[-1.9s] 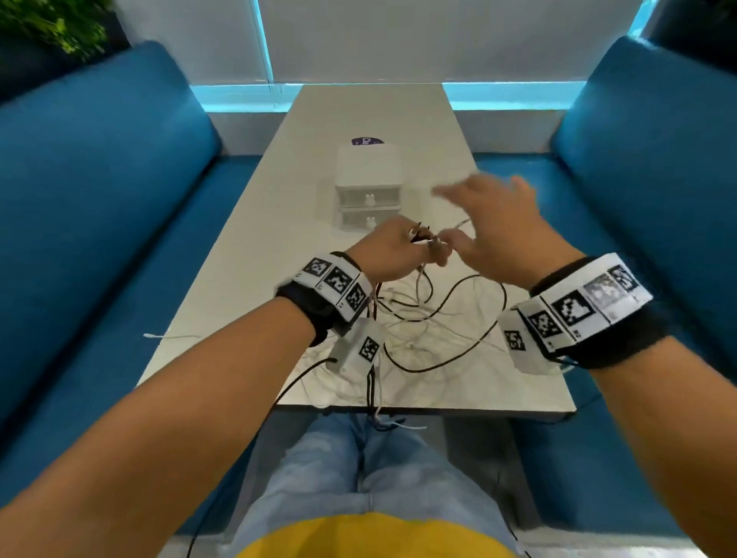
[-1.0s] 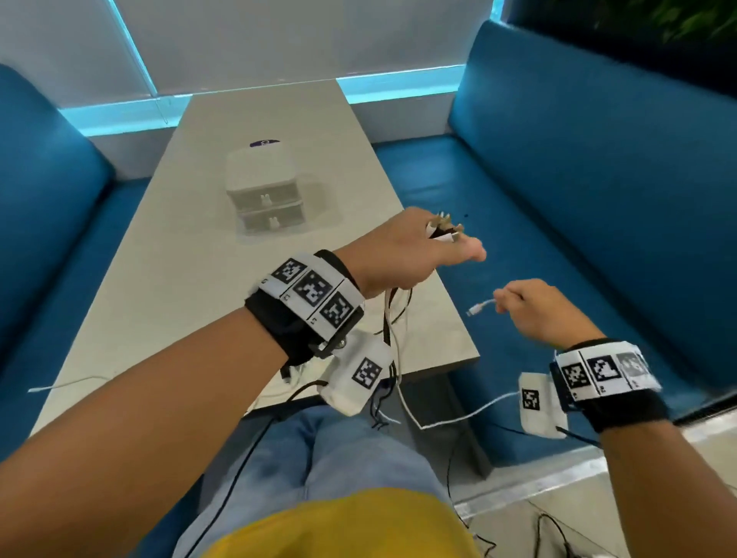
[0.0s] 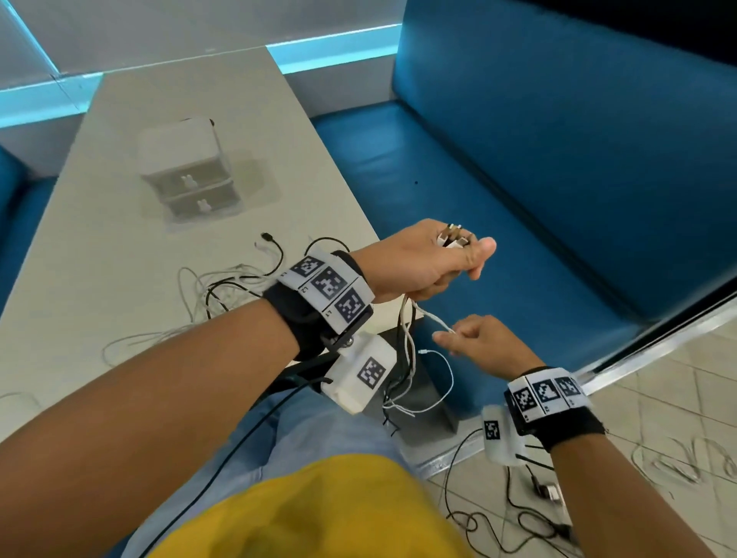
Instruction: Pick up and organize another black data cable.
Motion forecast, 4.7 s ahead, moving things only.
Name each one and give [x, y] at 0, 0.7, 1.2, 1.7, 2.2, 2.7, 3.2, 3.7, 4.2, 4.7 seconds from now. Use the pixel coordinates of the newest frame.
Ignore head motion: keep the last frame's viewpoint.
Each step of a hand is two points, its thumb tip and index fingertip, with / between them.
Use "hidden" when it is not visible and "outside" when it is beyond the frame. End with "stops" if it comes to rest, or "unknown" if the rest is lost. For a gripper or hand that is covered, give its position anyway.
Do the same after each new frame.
bundle of black and white data cables: [407, 320] [415, 306] [412, 340] [384, 334] [318, 263] [175, 349] [122, 380] [136, 381] [172, 341] [179, 331]
black data cable: [259, 274] [259, 274] [259, 274] [259, 274] [259, 274] [259, 274] [259, 274] [144, 282] [138, 274] [173, 287]
white data cable: [438, 323] [451, 363] hidden hidden hidden hidden hidden hidden hidden hidden
white data cable: hidden hidden hidden hidden hidden hidden [207, 307] [220, 297] [187, 236] [203, 258]
left hand: [488, 242]/[467, 274] [471, 230]/[481, 249] [467, 280]/[461, 295] [403, 287]/[409, 252] [294, 148]/[306, 182] [160, 222]/[164, 254] [92, 269]/[100, 297] [109, 280]/[116, 304] [171, 259]/[160, 250] [190, 231]/[189, 233]
right hand: [434, 332]/[458, 358] [451, 461]/[466, 446] [459, 281]/[451, 283] [359, 215]/[350, 251] [326, 245]/[313, 295] [232, 350]/[203, 312] [214, 307]/[209, 295] [225, 283]/[216, 281] [185, 232]/[178, 224] [199, 242]/[193, 244]

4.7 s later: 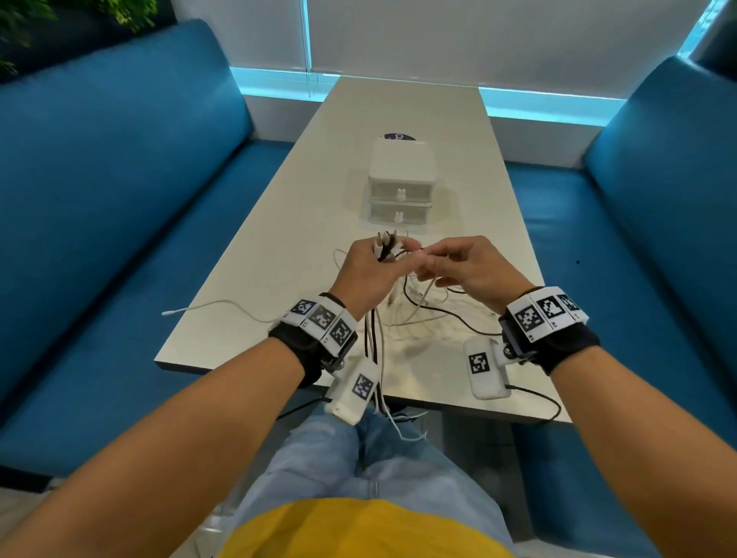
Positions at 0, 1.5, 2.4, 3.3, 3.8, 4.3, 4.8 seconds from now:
bundle of black and white data cables: [373, 328] [370, 337] [392, 298] [360, 308] [308, 304] [282, 305] [322, 298]
black data cable: [424, 305] [457, 278] [436, 261] [427, 289] [414, 277] [412, 261] [397, 284]
white data cable: [419, 276] [382, 291] [422, 272] [379, 246] [335, 219] [295, 217] [310, 201]
left hand: [424, 251]/[417, 250] [374, 235]/[371, 274] [399, 178]/[388, 210] [378, 206]/[387, 223] [291, 200]/[307, 214] [241, 198]/[265, 209] [312, 183]/[334, 193]
right hand: [421, 261]/[414, 260] [380, 292]/[380, 301] [437, 263]/[435, 272] [447, 271]/[444, 274] [445, 258]/[435, 241] [395, 302]/[386, 298] [397, 252]/[404, 236]

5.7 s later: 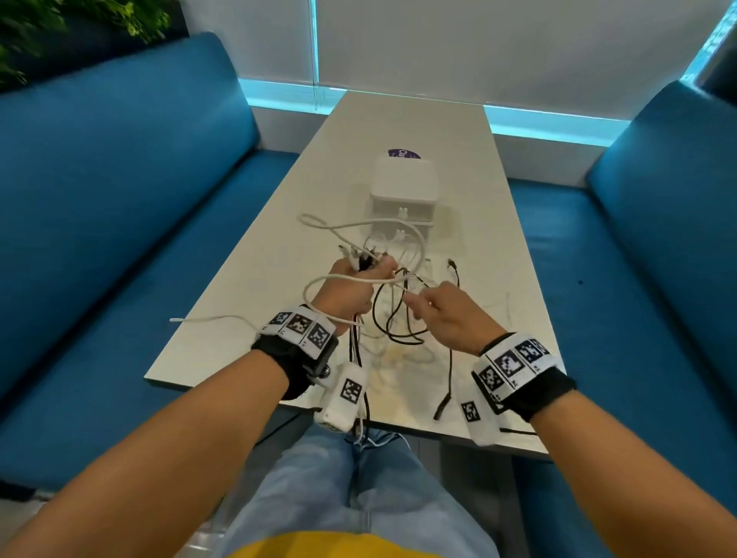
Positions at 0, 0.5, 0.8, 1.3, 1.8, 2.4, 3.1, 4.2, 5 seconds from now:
bundle of black and white data cables: [355, 341] [320, 343] [332, 344] [320, 358] [335, 379] [444, 402] [574, 463] [619, 466] [653, 497]
black data cable: [400, 316] [405, 315] [405, 315] [390, 328] [398, 285] [416, 280] stops
white data cable: [363, 224] [290, 242] [322, 267] [278, 315] [332, 387] [494, 454] [623, 529] hidden hidden
left hand: [391, 258]/[392, 269] [318, 249]/[327, 264] [338, 244]/[349, 255] [341, 260]/[349, 275] [379, 296]/[373, 309] [515, 383]/[513, 369] [679, 386]/[647, 423] outside outside/[723, 465]
right hand: [402, 296]/[425, 324] [485, 291]/[499, 315] [450, 305]/[423, 260] [393, 359]/[380, 319] [387, 285]/[388, 263] [546, 382]/[546, 397] [620, 504]/[615, 482] [564, 475]/[582, 512] outside/[567, 535]

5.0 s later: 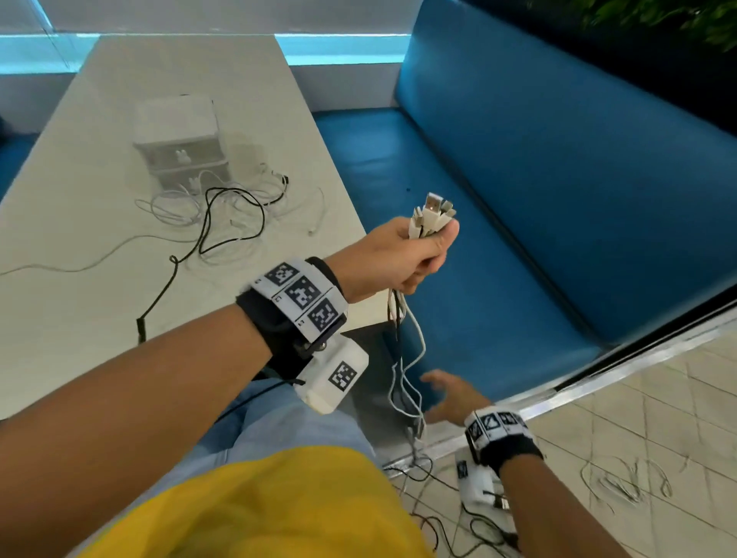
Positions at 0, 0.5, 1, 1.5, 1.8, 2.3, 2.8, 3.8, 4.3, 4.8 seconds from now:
bundle of black and white data cables: [398, 311] [367, 341] [298, 315] [173, 249] [161, 257] [148, 252] [122, 280] [154, 289] [159, 299] [160, 301]
white data cable: hidden hidden hidden [215, 209] [215, 209] [215, 209] [218, 216] [135, 227] [111, 194] [97, 213]
left hand: [455, 227]/[427, 264] [419, 290]/[423, 302] [334, 233]/[328, 240] [47, 103]/[98, 165] [5, 121]/[74, 185] [34, 154]/[46, 184] outside/[50, 203] [161, 198]/[150, 219] [159, 228]/[158, 229] [167, 232]/[150, 233]
right hand: [426, 419]/[419, 382] [368, 226]/[359, 257] [290, 147]/[283, 166] [237, 256]/[240, 292] [227, 264]/[235, 296] [223, 270]/[244, 300] [235, 232]/[254, 227] [157, 235]/[157, 235] [105, 216]/[104, 205] [126, 208]/[118, 213]

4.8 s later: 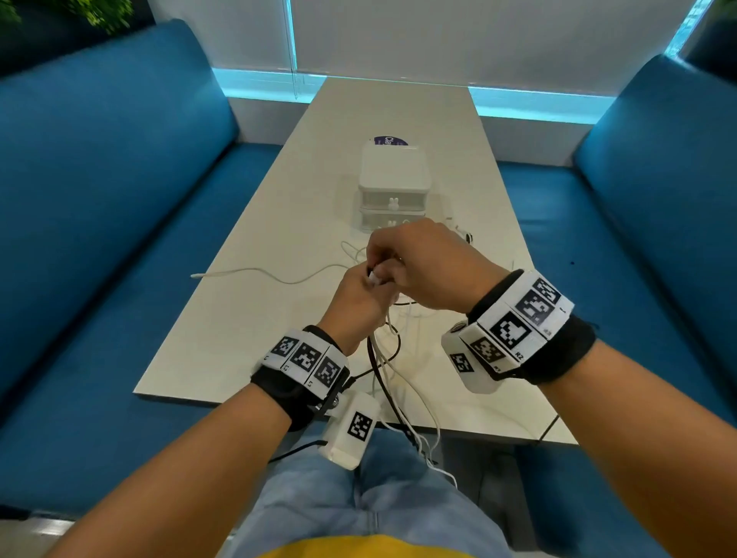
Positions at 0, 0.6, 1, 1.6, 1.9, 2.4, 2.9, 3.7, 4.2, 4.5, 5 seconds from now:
bundle of black and white data cables: [377, 357] [354, 314] [347, 319] [377, 334] [368, 344] [352, 326] [367, 323] [373, 338] [351, 325] [359, 317] [370, 339]
black data cable: [396, 342] [396, 342] [396, 342] [396, 342] [396, 342] [420, 305] [403, 314] [443, 287] [409, 279] [402, 273] [402, 273]
white data cable: [378, 280] [387, 290] [397, 266] [451, 253] [455, 231] [408, 204] [431, 193] [467, 253] [400, 430] [403, 449] [497, 220]
left hand: [392, 288]/[388, 292] [358, 203]/[351, 235] [355, 205]/[351, 232] [421, 246]/[412, 221] [401, 256]/[398, 265] [368, 230]/[379, 246] [387, 221]/[401, 237] [415, 253]/[415, 260] [355, 215]/[364, 221] [365, 204]/[378, 208] [425, 255]/[423, 264]
right hand: [379, 267]/[370, 268] [384, 317]/[406, 333] [446, 253]/[440, 252] [436, 227]/[425, 221] [440, 207]/[438, 191] [426, 263]/[434, 277] [396, 257]/[393, 244] [421, 228]/[430, 193] [423, 276]/[432, 279] [417, 269]/[412, 236] [421, 176]/[406, 176]

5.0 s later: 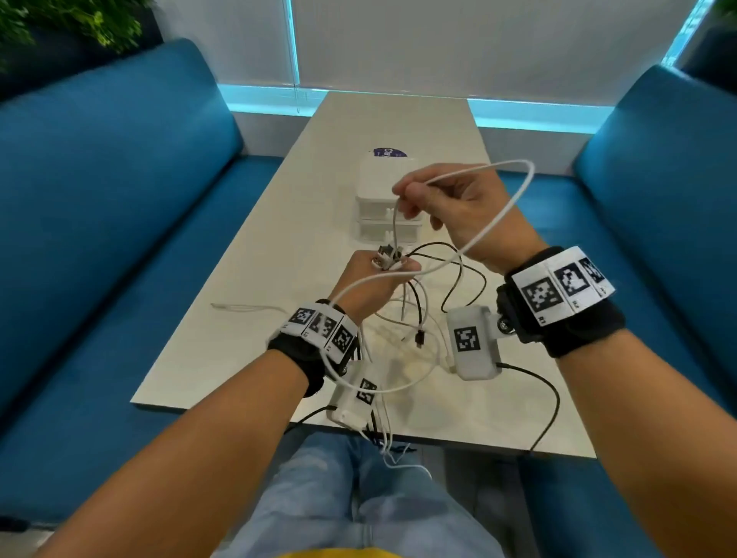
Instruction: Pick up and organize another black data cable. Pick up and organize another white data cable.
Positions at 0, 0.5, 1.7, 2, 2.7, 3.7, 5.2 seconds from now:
bundle of black and white data cables: [364, 347] [356, 329] [511, 428] [567, 452] [540, 439] [601, 517] [577, 444]
black data cable: [438, 276] [415, 283] [423, 292] stops
white data cable: [484, 230] [441, 219] [558, 532] [623, 556] [621, 516] hidden hidden
left hand: [418, 264]/[416, 273] [380, 238]/[389, 255] [614, 373]/[611, 384] [674, 376]/[662, 406] [694, 382]/[692, 422] [685, 455]/[671, 490] [714, 369]/[681, 420]
right hand: [410, 187]/[395, 188] [412, 287]/[413, 290] [631, 522]/[637, 534] outside/[627, 543] [611, 533]/[620, 533] [714, 404]/[666, 398] [573, 529]/[575, 557]

